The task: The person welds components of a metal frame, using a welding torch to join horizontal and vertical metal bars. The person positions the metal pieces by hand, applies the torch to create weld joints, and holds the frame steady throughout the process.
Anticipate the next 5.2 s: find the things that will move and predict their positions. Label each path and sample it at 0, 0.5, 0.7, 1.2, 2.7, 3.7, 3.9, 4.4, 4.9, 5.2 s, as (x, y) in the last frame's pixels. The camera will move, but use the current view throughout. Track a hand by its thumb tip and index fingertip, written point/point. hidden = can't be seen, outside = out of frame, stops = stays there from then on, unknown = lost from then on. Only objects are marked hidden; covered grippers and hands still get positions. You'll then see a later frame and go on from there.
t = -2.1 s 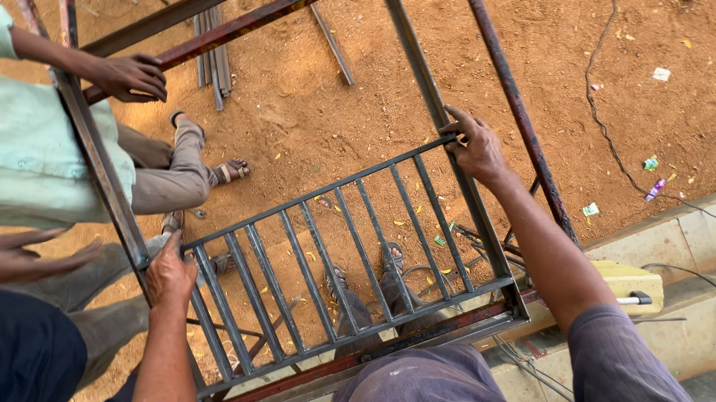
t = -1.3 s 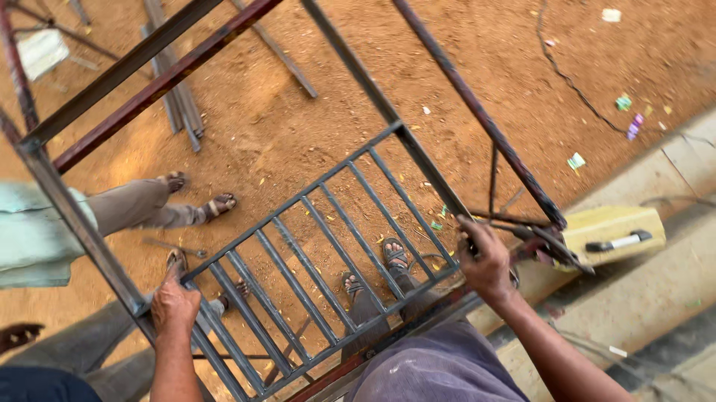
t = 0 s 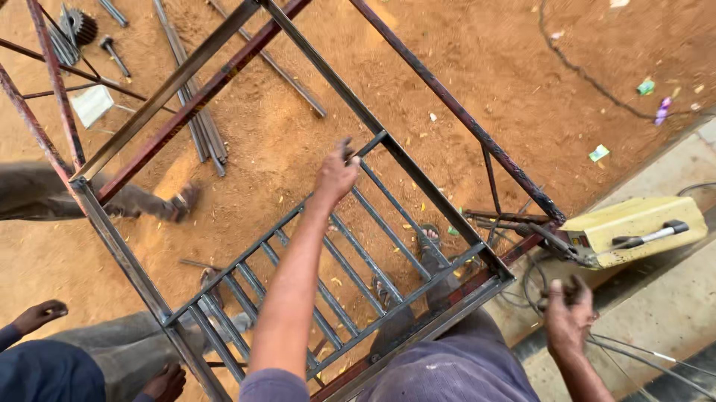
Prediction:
black welding electrode holder with rod: (557, 242) (559, 248) (562, 243) (606, 228) (491, 112) (435, 131) (434, 134) (429, 139) stops
left hand: (354, 159)/(347, 137) (372, 155)/(371, 132) (375, 157)/(367, 138) (374, 156)/(365, 134) (378, 158)/(359, 138) (354, 174)/(345, 174) (353, 174)/(331, 168) (353, 176)/(335, 169) (353, 176)/(344, 178) (354, 175)/(344, 178)
right hand: (553, 281)/(573, 273) (546, 269)/(546, 264) (549, 267)/(554, 258) (608, 256)/(614, 249) (485, 213)/(511, 153) (421, 190)/(450, 139) (421, 191)/(447, 143) (417, 195)/(443, 146) stops

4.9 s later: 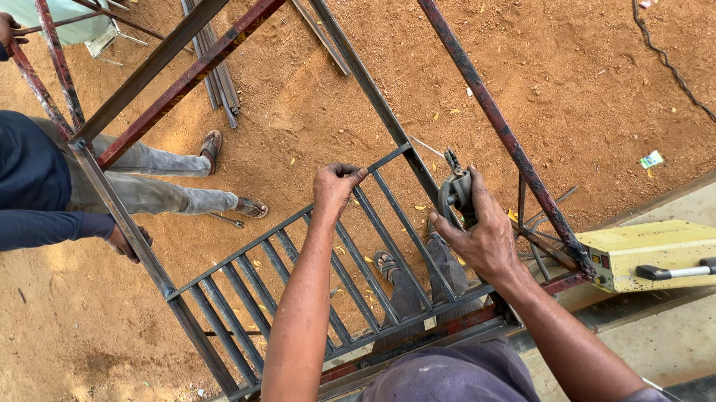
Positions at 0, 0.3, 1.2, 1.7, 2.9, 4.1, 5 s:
black welding electrode holder with rod: (458, 195) (456, 195) (449, 219) (463, 217) (457, 198) (456, 195) (492, 195)
left hand: (366, 175)/(357, 174) (367, 174)/(358, 173) (366, 172)/(348, 160) (365, 168)/(349, 159) (364, 173)/(346, 160) (364, 169)/(347, 157) (365, 172)/(359, 170)
right hand: (433, 220)/(473, 168) (434, 220)/(473, 168) (436, 245)/(464, 184) (444, 243)/(481, 185) (434, 220)/(470, 168) (431, 221)/(467, 166) (465, 213)/(503, 172)

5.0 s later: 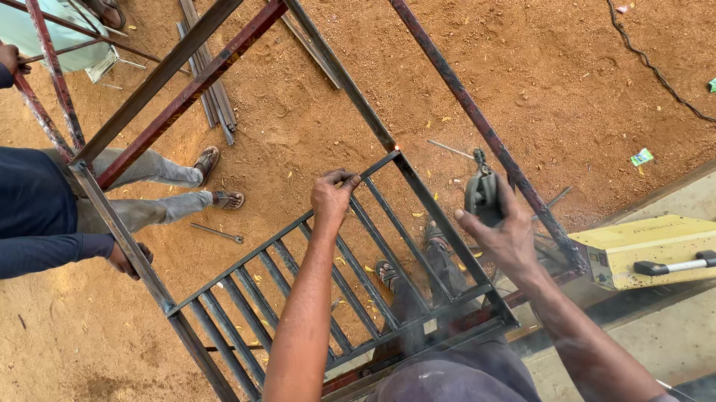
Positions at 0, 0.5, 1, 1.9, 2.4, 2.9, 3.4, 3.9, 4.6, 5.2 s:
black welding electrode holder with rod: (483, 195) (522, 208) (541, 223) (552, 377) (539, 356) (533, 342) (528, 341) (524, 341) (525, 338) (525, 335)
gray ladder-like metal grille: (330, 285) (331, 283) (331, 283) (314, 287) (311, 293) (312, 288) (315, 291) stops
left hand: (360, 180)/(354, 179) (359, 180)/(355, 175) (355, 179)/(349, 162) (416, 294)/(413, 289) (419, 299)/(411, 291) (413, 297)/(405, 290) (420, 304)/(409, 296) (417, 303)/(407, 292) (420, 305)/(408, 294) (419, 306)/(411, 304)
right hand: (457, 215)/(492, 173) (495, 224)/(525, 192) (510, 235)/(536, 211) (515, 379)/(572, 360) (506, 360)/(564, 338) (504, 353)/(554, 325) (501, 356)/(548, 326) (493, 353)/(544, 322) stops

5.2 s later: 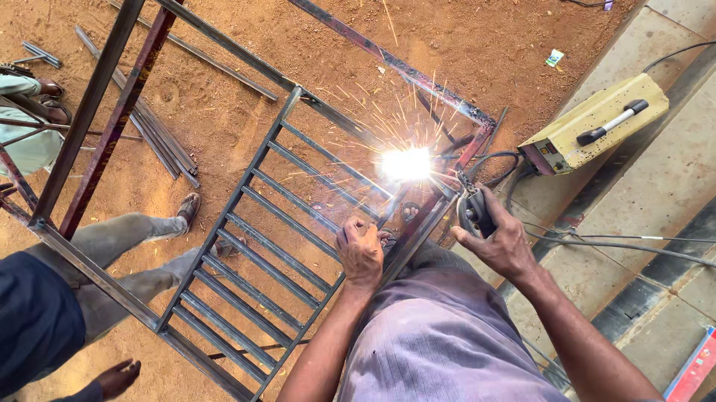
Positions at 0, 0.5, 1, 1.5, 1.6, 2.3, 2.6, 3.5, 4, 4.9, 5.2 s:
black welding electrode holder with rod: (474, 208) (477, 208) (491, 199) (489, 208) (482, 209) (467, 204) stops
gray ladder-like metal grille: (283, 252) (284, 254) (283, 253) (290, 248) (291, 248) (288, 244) (291, 240) (302, 217) (297, 224) (298, 243) (299, 245)
left hand: (384, 231)/(376, 232) (380, 234)/(374, 232) (387, 231)/(374, 228) (386, 232)/(377, 224) (387, 232)/(378, 224) (375, 245)/(362, 236) (327, 279)/(309, 277) (293, 360)/(276, 355) (285, 365)/(279, 358) (284, 376)/(276, 369) (285, 388)/(273, 378)
right hand: (454, 233)/(483, 186) (460, 230)/(480, 188) (468, 219)/(500, 173) (463, 212)/(497, 198) (459, 211)/(493, 200) (448, 197)/(472, 188) (454, 193)/(481, 182) (472, 227)/(488, 206) (446, 220)/(462, 203) (383, 168)/(392, 150) (381, 167)/(387, 159)

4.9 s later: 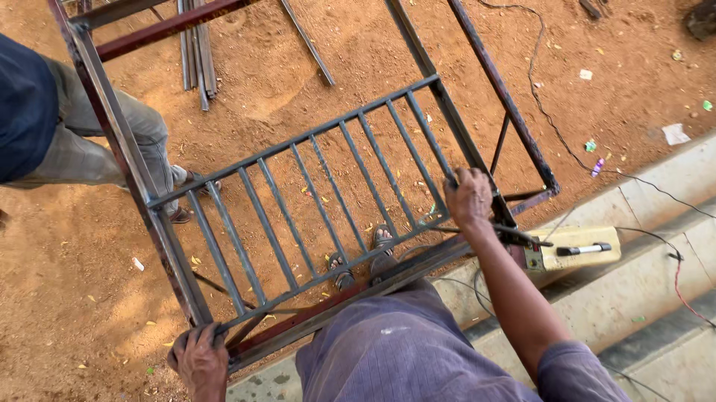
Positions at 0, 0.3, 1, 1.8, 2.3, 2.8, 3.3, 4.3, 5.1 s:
black welding electrode holder with rod: (516, 237) (516, 237) (516, 237) (516, 237) (516, 237) (516, 237) (516, 237) (510, 245) (466, 269)
gray ladder-like metal grille: (327, 205) (325, 208) (325, 213) (326, 215) (324, 213) (323, 213) (321, 207) (329, 204) (334, 188)
left hand: (222, 333)/(217, 322) (217, 346)/(210, 330) (209, 348)/(209, 335) (215, 336)/(212, 324) (213, 345)/(210, 334) (212, 345)/(208, 333) (213, 336)/(204, 327) (206, 338)/(199, 327) (244, 318)/(241, 309)
right hand: (443, 182)/(457, 172) (441, 180)/(448, 177) (437, 189)/(443, 188) (408, 127)/(416, 130) (417, 144)/(426, 135) (444, 193)/(450, 186) (439, 190)/(448, 180) (496, 245)/(505, 242) (472, 269)/(463, 265)

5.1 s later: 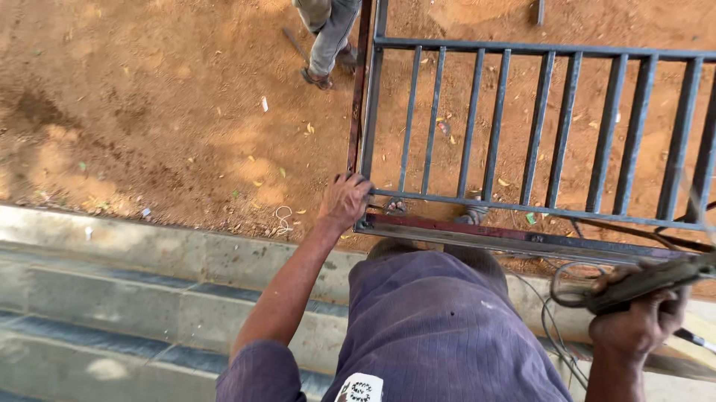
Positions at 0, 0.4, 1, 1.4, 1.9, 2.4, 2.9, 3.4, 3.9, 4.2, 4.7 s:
black welding electrode holder with rod: (643, 286) (634, 271) (588, 122) (535, 79) (508, 94) (458, 84) (472, 85) (483, 86) (498, 99) (499, 104) (501, 108)
gray ladder-like metal grille: (537, 128) (552, 135) (546, 145) (540, 146) (535, 144) (531, 138) (525, 124) (527, 129) (535, 134) (534, 134) (534, 141)
left hand: (368, 199)/(369, 190) (378, 208)/(375, 185) (395, 79)/(393, 55) (386, 79)/(394, 66) (386, 84)/(396, 68) (394, 75)/(398, 65) (407, 74)/(392, 55) (389, 81)/(384, 43) (383, 84)/(386, 29) (383, 79)/(389, 29) (382, 81)/(393, 44)
right hand: (660, 290)/(644, 280) (640, 265)/(618, 259) (614, 122)/(571, 118) (553, 79)/(527, 84) (520, 94)/(506, 105) (438, 138)/(485, 79) (451, 130)/(497, 81) (458, 130)/(505, 85) (470, 138)/(519, 100) (471, 142)/(520, 104) (474, 144)/(522, 109)

